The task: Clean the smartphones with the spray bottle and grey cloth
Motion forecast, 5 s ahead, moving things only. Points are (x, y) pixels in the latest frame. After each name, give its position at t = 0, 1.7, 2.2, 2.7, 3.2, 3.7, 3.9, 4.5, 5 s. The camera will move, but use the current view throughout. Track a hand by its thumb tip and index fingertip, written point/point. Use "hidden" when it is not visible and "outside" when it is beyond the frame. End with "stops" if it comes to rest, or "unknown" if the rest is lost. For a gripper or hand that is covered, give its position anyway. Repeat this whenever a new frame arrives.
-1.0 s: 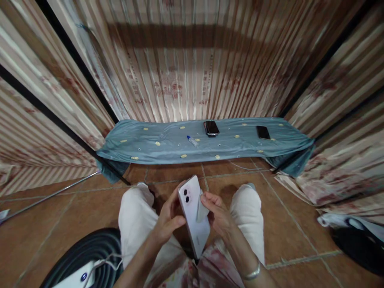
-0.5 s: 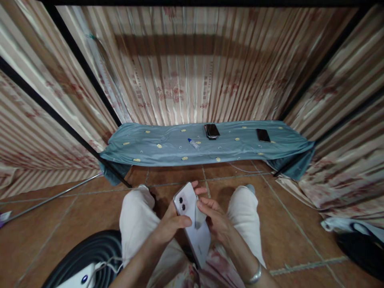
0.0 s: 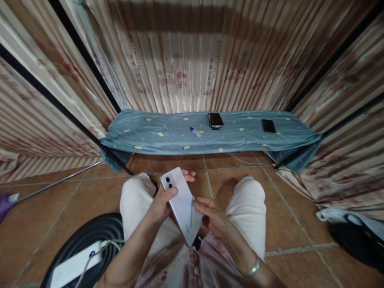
pale lilac smartphone: (182, 206) (195, 211) (202, 213) (212, 225) (216, 234) (213, 238) (209, 237) (201, 225) (204, 228)
grey cloth: (196, 214) hidden hidden hidden (210, 215) (206, 219) (208, 221) (214, 224) (218, 226)
left hand: (177, 189)/(186, 174) (211, 215)/(200, 193) (212, 229)/(209, 207) (196, 218)/(200, 190) (202, 227)/(212, 198) (196, 223)/(208, 200) (194, 221)/(205, 202) (188, 215)/(197, 198) (197, 242)/(203, 203)

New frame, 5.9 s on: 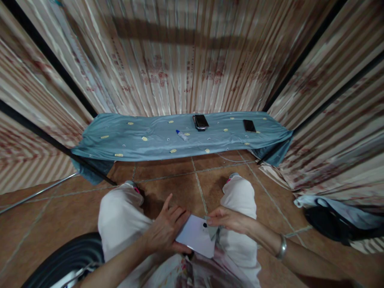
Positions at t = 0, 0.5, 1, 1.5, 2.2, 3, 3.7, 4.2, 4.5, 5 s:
pale lilac smartphone: (196, 235) (173, 194) (184, 199) (184, 206) (183, 208) (182, 210) (174, 195) (178, 205) (178, 209) (179, 206)
grey cloth: (214, 232) (205, 203) (201, 180) (188, 175) (183, 182) (182, 179) (177, 203) (179, 186) (175, 177) (174, 174)
left hand: (191, 255)/(193, 215) (162, 184)/(185, 190) (172, 191)/(193, 194) (176, 197)/(190, 190) unknown
right hand: (206, 223)/(205, 228) (214, 198)/(208, 198) (202, 182)/(197, 170) (187, 191)/(179, 177) (182, 200)/(172, 185) (183, 196)/(175, 179) (183, 225)/(169, 210) (182, 206)/(170, 191) (175, 197)/(165, 182) (175, 194)/(163, 185)

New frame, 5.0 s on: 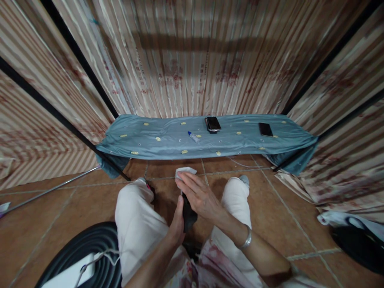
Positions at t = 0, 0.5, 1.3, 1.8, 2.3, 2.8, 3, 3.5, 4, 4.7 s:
pale lilac smartphone: (188, 206) (190, 207) (191, 211) (189, 218) (188, 215) (187, 216) (185, 212) (183, 210) (176, 203) (169, 201)
grey cloth: (185, 173) (189, 177) (194, 189) (196, 190) (197, 186) (194, 193) (193, 196) (189, 197) (185, 203) (184, 216)
left hand: (182, 196)/(188, 190) (185, 197)/(197, 199) (182, 203)/(200, 210) (179, 206)/(200, 212) (175, 204)/(200, 208) (174, 203)/(199, 208) (171, 202)/(195, 208) (169, 202)/(187, 200) (164, 197)/(181, 193) (155, 191)/(176, 185)
right hand: (185, 192)/(174, 183) (189, 192)/(177, 185) (190, 184)/(183, 186) (194, 184)/(187, 186) (195, 178)/(188, 181) unknown

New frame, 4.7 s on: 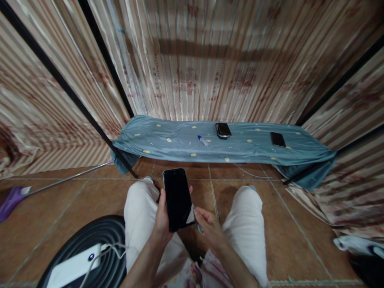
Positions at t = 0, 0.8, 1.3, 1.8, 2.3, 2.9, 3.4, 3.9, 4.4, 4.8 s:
pale lilac smartphone: (179, 199) (182, 198) (191, 204) (190, 208) (186, 197) (181, 194) (178, 193) (182, 196) (192, 202) (197, 212)
grey cloth: (193, 216) (204, 215) (190, 176) (187, 179) (186, 197) (188, 211) (198, 205) (190, 216) (193, 201) (199, 183)
left hand: (166, 188)/(186, 185) (171, 188)/(187, 183) (184, 192)/(194, 187) (188, 191)/(191, 184) (182, 186)/(186, 186) (170, 184)/(184, 182) (168, 184)/(181, 179) (172, 186)/(189, 184) (184, 194)/(200, 192) (192, 196)/(199, 194)
right hand: (193, 208)/(187, 218) (209, 209)/(200, 204) (194, 184)/(187, 171) (191, 194)/(183, 178) (194, 208)/(180, 194) (193, 230)/(177, 217) (199, 226)/(187, 217) (200, 231)/(186, 216) (192, 218)/(184, 199) (200, 203)/(189, 189)

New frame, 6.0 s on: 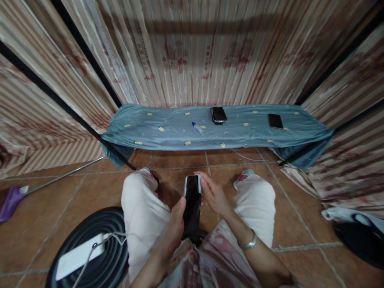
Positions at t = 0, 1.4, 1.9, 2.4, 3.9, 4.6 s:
pale lilac smartphone: (191, 208) (172, 183) (179, 184) (178, 182) (190, 189) (191, 189)
grey cloth: (199, 183) (187, 208) (195, 205) (191, 212) (192, 197) (192, 198)
left hand: (186, 195)/(198, 197) (161, 174)/(176, 170) (178, 185)/(173, 166) (184, 186)/(165, 161) (187, 191)/(183, 175) (202, 220)/(185, 178)
right hand: (202, 179)/(193, 173) (187, 196)/(183, 195) (195, 191)/(192, 194) (189, 202)/(187, 203) (192, 197)/(188, 182) (191, 196)/(189, 184)

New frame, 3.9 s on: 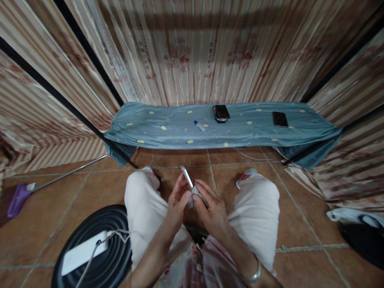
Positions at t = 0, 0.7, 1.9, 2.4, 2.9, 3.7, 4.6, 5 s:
pale lilac smartphone: (192, 188) (193, 188) (193, 204) (193, 203) (185, 191) (183, 194) (188, 196) (181, 190)
grey cloth: (194, 196) (194, 197) (206, 174) (191, 172) (179, 191) (189, 185) (194, 171) (188, 191)
left hand: (190, 190)/(185, 174) (205, 220)/(187, 177) (191, 206)/(196, 188) (185, 192)/(194, 188) (170, 182)/(182, 188) (173, 184)/(185, 181) (178, 185)/(188, 181) (171, 180)/(180, 184)
right hand: (194, 196)/(190, 182) (193, 196)/(191, 184) (209, 168)/(204, 163) (195, 178)/(187, 168) (186, 211)/(172, 195) (196, 195)/(186, 180) (200, 183)/(192, 167) (194, 206)/(183, 190)

